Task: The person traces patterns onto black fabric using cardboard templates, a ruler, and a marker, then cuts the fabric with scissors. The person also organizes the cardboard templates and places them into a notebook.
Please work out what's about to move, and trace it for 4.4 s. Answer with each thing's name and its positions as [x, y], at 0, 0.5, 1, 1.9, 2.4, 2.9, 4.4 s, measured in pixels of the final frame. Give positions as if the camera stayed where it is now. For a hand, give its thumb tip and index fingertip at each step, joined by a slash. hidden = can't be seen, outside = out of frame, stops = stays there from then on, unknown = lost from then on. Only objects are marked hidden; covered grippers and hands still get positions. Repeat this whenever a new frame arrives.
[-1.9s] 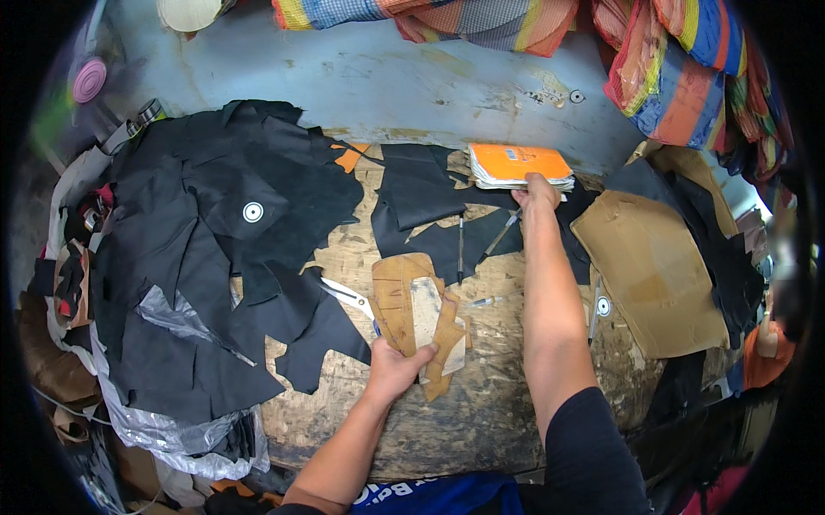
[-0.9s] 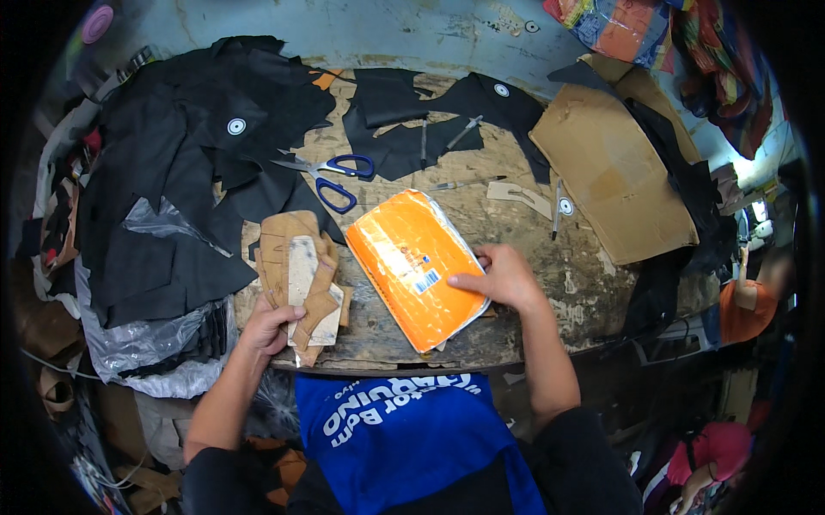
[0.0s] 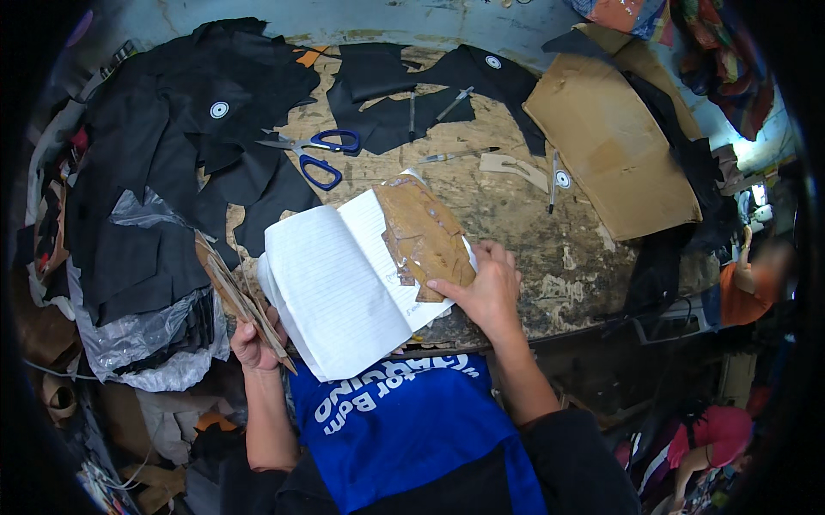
orange notebook: [365, 273] [367, 270] [367, 271] [378, 265] [369, 277] [369, 274] [402, 252]
bunch of brown cardboard templates: [242, 299] [244, 300] [245, 300] [242, 297] [245, 302] [242, 304] [281, 248]
left hand: [250, 327]/[248, 301] [256, 330]/[250, 323] [252, 328]/[253, 308] [250, 326]/[249, 289] [251, 332]/[255, 300] [249, 340]/[249, 318] [296, 300]/[298, 228]
right hand: [439, 283]/[476, 247] [465, 259]/[472, 239] [476, 258]/[475, 251] [470, 251]/[478, 239] [385, 339]/[387, 330] [381, 377]/[374, 314] [412, 348]/[471, 243]

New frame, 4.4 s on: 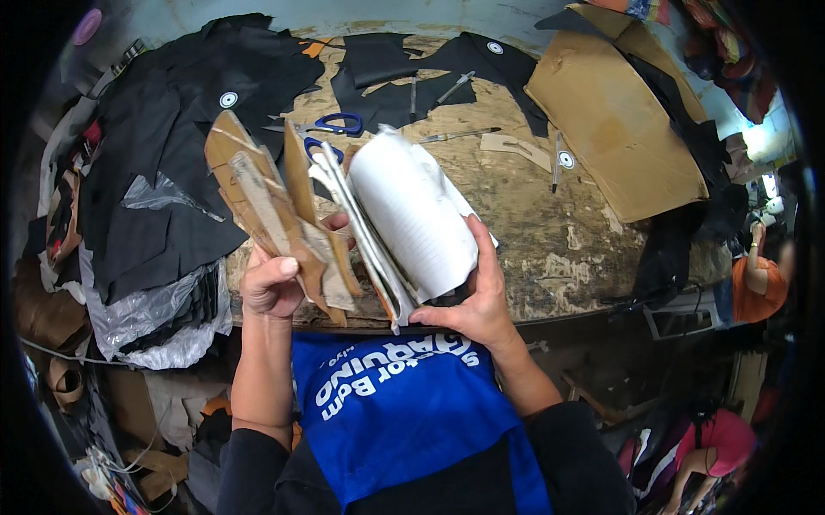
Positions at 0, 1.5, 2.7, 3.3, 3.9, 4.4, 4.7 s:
orange notebook: [400, 225] [387, 241] stops
bunch of brown cardboard templates: [280, 216] [256, 252] stops
large rounded cardboard template: hidden [387, 224] [443, 200] [544, 216] [544, 216] hidden hidden
angular cardboard template: hidden hidden [359, 248] [359, 248] [390, 233] [551, 205] [547, 222]
narrow cardboard strip: hidden hidden hidden [368, 224] [401, 198] [608, 193] [617, 225]
left hand: [291, 266]/[296, 198] [282, 280]/[259, 256] [275, 276]/[256, 256] [279, 275]/[261, 258] [281, 276]/[265, 259] [278, 276]/[259, 257] [273, 275]/[255, 257]
right hand: [410, 322]/[468, 215] [390, 304]/[397, 272] [515, 212]/[500, 205] [392, 271]/[409, 238] [397, 240]/[408, 219] [572, 209]/[577, 206] [604, 239]/[603, 239]

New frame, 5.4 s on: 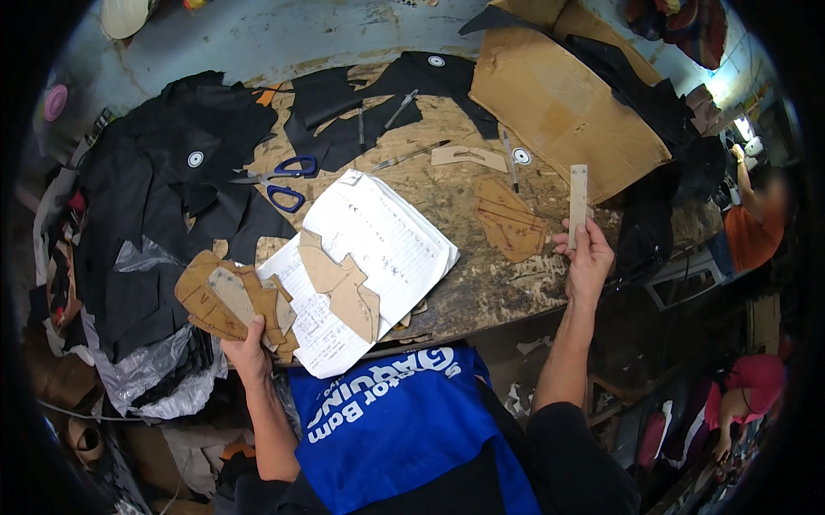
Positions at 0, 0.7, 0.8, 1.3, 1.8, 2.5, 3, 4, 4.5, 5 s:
bunch of brown cardboard templates: [235, 301] [235, 306] [236, 306] [239, 298] [240, 298] [238, 298] [244, 296] [249, 308] [310, 316] [333, 306]
narrow cardboard strip: [577, 205] [551, 203] [531, 212] hidden hidden hidden hidden hidden hidden hidden
notched cardboard template: [355, 300] [355, 300] [355, 300] [355, 294] [345, 248] [492, 206] [495, 212] hidden hidden hidden
curved cardboard template: [321, 267] [321, 267] [321, 267] [321, 267] [321, 267] [321, 267] [327, 270] [509, 206] stops
small cardboard template: hidden hidden hidden hidden [329, 290] [329, 290] [329, 290] [364, 265] [488, 189] [488, 189]
left hand: [258, 318]/[239, 302] [258, 321]/[240, 305] [259, 322]/[240, 306] [265, 318]/[247, 304] [266, 316]/[249, 302] [265, 316]/[247, 302] [269, 315]/[255, 299] [266, 329]/[256, 307] [333, 349]/[316, 323] [342, 326]/[316, 300]
right hand: [580, 224]/[573, 213] [567, 228]/[564, 215] [557, 231]/[556, 218] [365, 335]/[361, 305] [391, 289]/[382, 262] [484, 230]/[496, 210] [359, 298]/[369, 278] [375, 275]/[370, 265] [490, 219]/[500, 211] [419, 228]/[433, 220]

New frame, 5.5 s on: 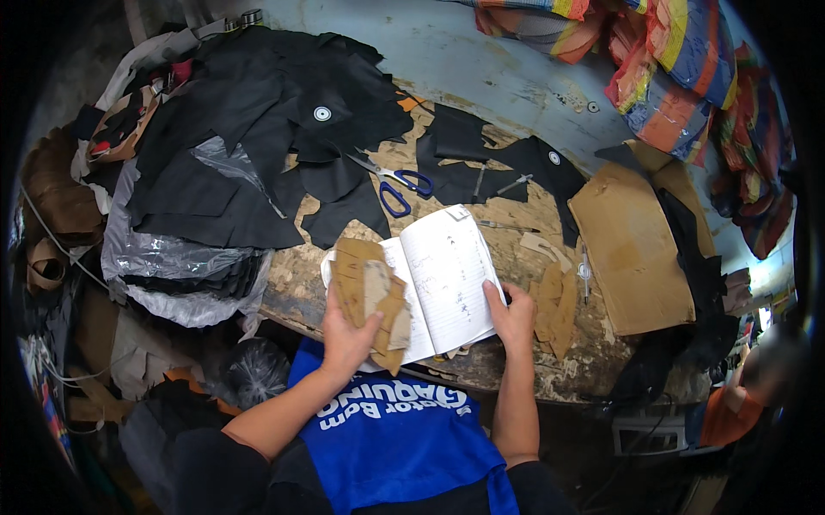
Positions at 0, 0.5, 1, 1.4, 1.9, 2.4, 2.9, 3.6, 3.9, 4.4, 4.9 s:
orange notebook: [415, 286] [414, 288] [445, 278] [459, 270] [522, 138] [527, 146] [527, 146] [527, 146] [527, 146] [525, 149] [575, 172]
left hand: [375, 311]/[342, 276] [336, 305]/[313, 289] [399, 354]/[414, 306] [413, 366]/[434, 323] [374, 319]/[375, 298] [344, 309]/[363, 288] [290, 319]/[323, 266] [308, 339]/[332, 304] [330, 326]/[331, 306] [332, 329]/[333, 319] [334, 323]/[336, 315]
right hand: [487, 285]/[500, 287] [486, 278]/[490, 287] [461, 287]/[457, 290] [467, 287]/[469, 273] [538, 163]/[529, 143] [339, 318]/[351, 309] [180, 457]/[194, 484] [237, 495]/[264, 450] [443, 196]/[459, 182] [531, 175]/[524, 144] [591, 202]/[596, 186]

